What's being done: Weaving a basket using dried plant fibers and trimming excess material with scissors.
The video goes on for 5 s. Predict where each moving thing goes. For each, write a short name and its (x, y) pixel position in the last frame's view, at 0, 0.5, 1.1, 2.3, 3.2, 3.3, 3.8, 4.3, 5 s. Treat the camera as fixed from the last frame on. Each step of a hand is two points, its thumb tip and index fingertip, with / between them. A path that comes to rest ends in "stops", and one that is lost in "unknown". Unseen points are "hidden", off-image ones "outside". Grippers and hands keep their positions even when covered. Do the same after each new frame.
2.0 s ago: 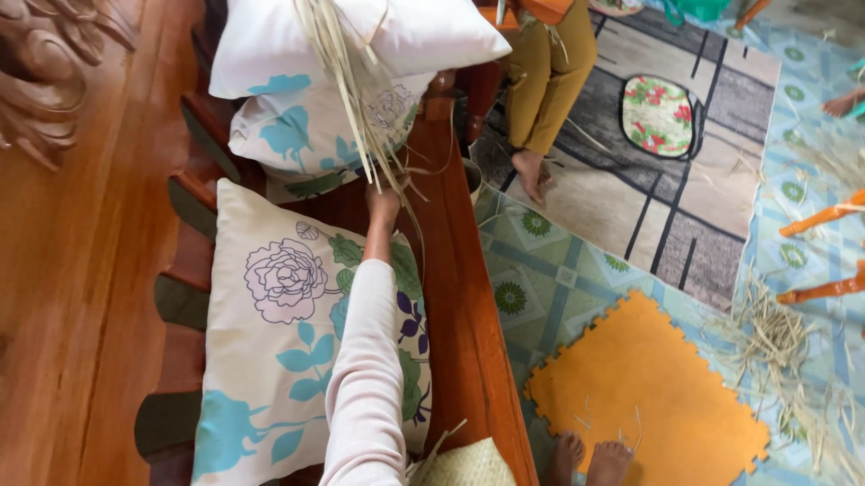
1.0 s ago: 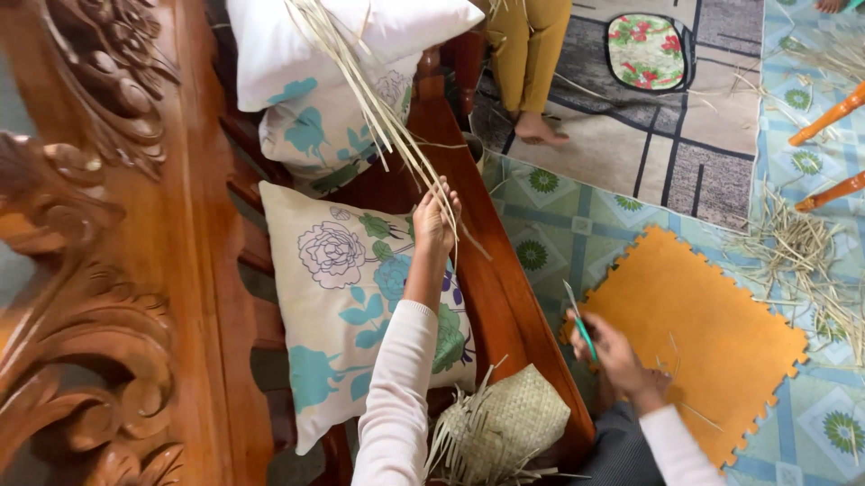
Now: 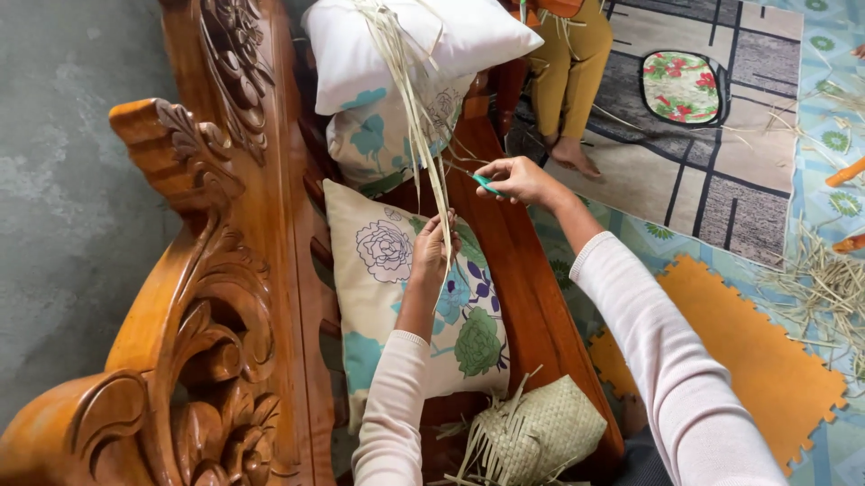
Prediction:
green-handled scissors: (480, 181) (471, 166) (469, 166) outside outside outside outside stops
single dried fiber strip: (447, 236) (442, 246) (438, 245) (795, 483) outside outside outside outside outside
left hand: (452, 214)/(452, 211) (449, 216)/(452, 213) (443, 220)/(447, 216) (743, 475)/(736, 464) outside outside outside outside outside
right hand: (484, 191)/(476, 176) (470, 179)/(466, 163) (469, 178)/(467, 164) outside outside outside outside outside outside

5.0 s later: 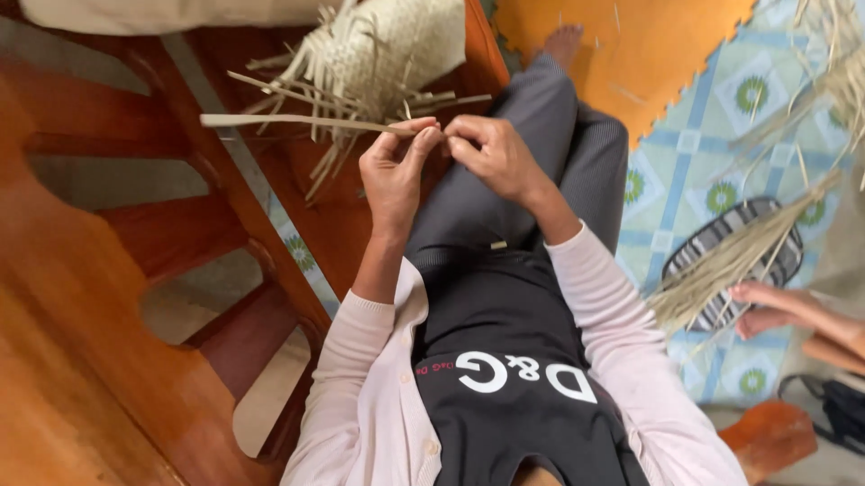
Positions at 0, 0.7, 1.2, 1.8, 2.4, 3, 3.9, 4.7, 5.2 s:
partly woven basket: (385, 51) (385, 51) (385, 51) (536, 61) (614, 164) (633, 167) (617, 162) stops
single dried fiber strip: (318, 121) (315, 189) (326, 148) outside (443, 136) (491, 125) (462, 137) (459, 139) (441, 158)
left hand: (436, 129)/(431, 120) (365, 153)/(358, 151) (373, 116)/(369, 117) (506, 59)/(505, 50) (549, 156)/(552, 147) (569, 194)/(567, 191) (549, 165)/(546, 168) (551, 170)/(545, 173) (569, 173)/(557, 178)
right hand: (446, 139)/(445, 148) (498, 252)/(499, 244) (602, 184)/(602, 168) (587, 216)/(586, 212) (579, 211)/(584, 201) (594, 210)/(587, 209) (574, 209)/(584, 202) (576, 209)/(583, 204) (569, 210)/(577, 205)

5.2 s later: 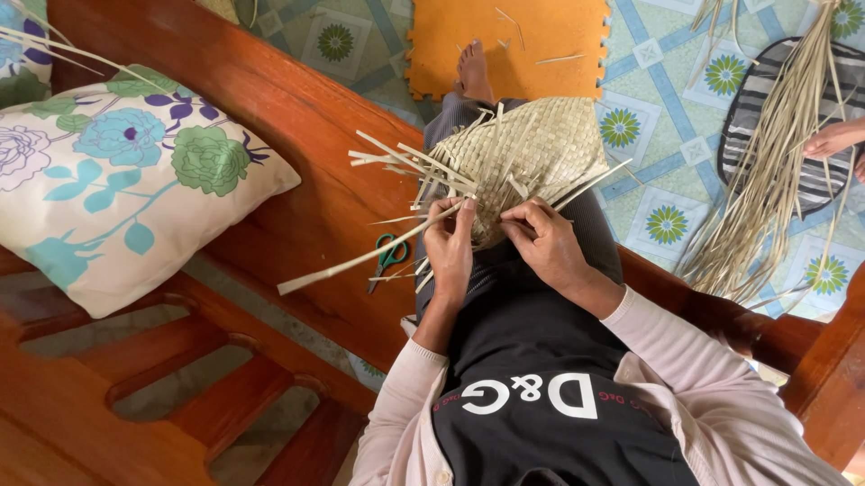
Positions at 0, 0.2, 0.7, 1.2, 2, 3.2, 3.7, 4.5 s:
partly woven basket: (518, 162) (519, 160) (515, 169) (503, 170) (487, 174) (479, 179) (473, 173) (471, 186)
single dried fiber strip: (368, 254) (375, 268) (354, 188) (338, 169) (322, 185) hidden hidden hidden
left hand: (471, 200)/(470, 207) (470, 200)/(458, 195) (472, 196)/(470, 203) (448, 189)/(452, 204) (461, 203)/(451, 213) (445, 220)/(435, 218) (436, 211)/(404, 150) (453, 230)/(440, 175)
right hand: (501, 223)/(503, 216) (502, 220)/(506, 212) (501, 223)/(504, 214) (492, 223)/(483, 212) (493, 231)/(465, 207) (478, 233)/(469, 225) (421, 295)/(421, 300) (458, 171)/(467, 144)

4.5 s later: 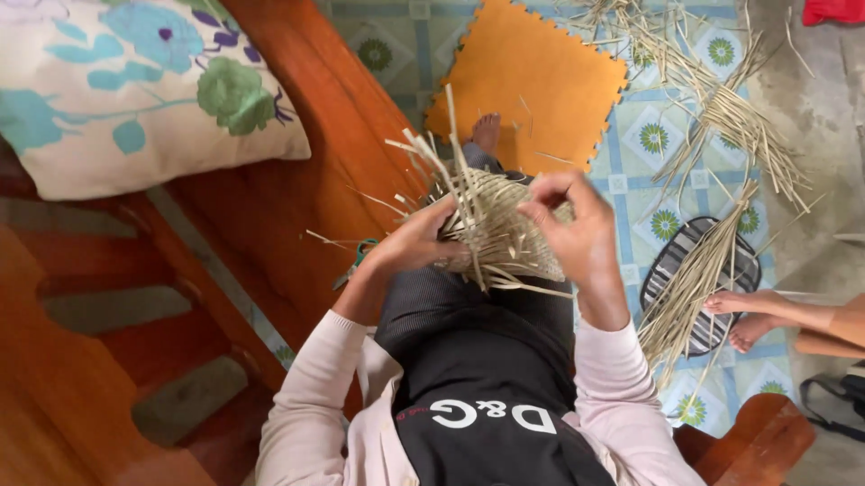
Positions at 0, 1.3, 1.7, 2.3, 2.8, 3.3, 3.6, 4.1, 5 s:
left hand: (473, 255)/(481, 204) (464, 238)/(460, 233) (468, 233)/(461, 235) (466, 236)/(468, 233) (474, 240)/(472, 241) (476, 233)/(479, 228) (477, 232)/(480, 230) (476, 233)/(482, 226) (481, 239)/(482, 226)
right hand: (512, 206)/(529, 188) (469, 232)/(476, 226) (472, 224)/(481, 221) (504, 237)/(491, 229) (487, 221)/(480, 227) (496, 227)/(487, 220) (490, 227)/(492, 221) (495, 226)/(504, 226) (481, 222)/(481, 219)

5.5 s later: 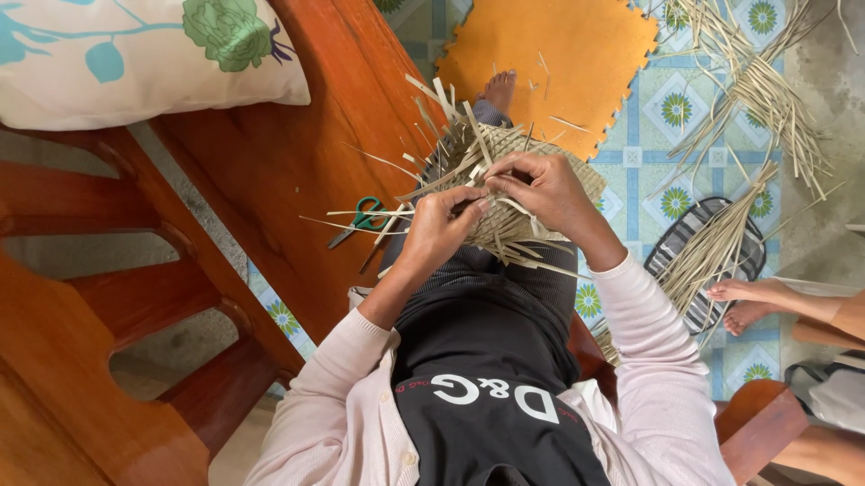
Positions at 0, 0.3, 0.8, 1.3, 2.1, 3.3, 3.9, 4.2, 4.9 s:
left hand: (485, 204)/(488, 195) (505, 198)/(514, 190) (472, 195)/(476, 187) (465, 194)/(468, 190) (472, 199)/(476, 189) (479, 205)/(480, 213) (486, 202)/(484, 201) (490, 194)/(489, 193) (483, 194)/(481, 192)
right hand: (488, 179)/(486, 176) (525, 189)/(528, 184) (485, 186)/(490, 182) (499, 195)/(494, 182) (481, 191)/(471, 189) (484, 224)/(484, 225) (482, 188)/(478, 180) (499, 187)/(504, 184) (492, 190)/(482, 178)

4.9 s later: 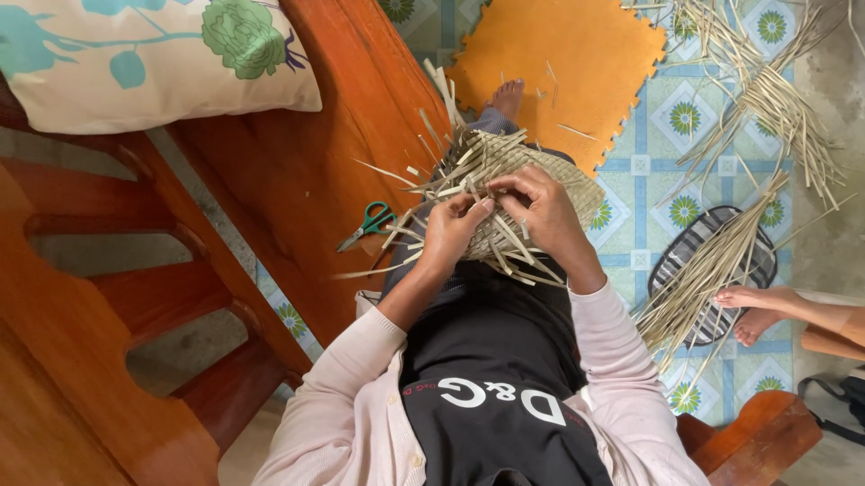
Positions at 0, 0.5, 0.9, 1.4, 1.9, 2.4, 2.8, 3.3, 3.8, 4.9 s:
right hand: (500, 196)/(490, 185) (505, 202)/(486, 182) (500, 195)/(503, 187) (467, 243)/(459, 238) (494, 224)/(478, 216) (497, 190)/(505, 188) (493, 204)/(498, 196) (488, 217)/(483, 207) (500, 213)/(494, 212) (516, 200)/(498, 191)

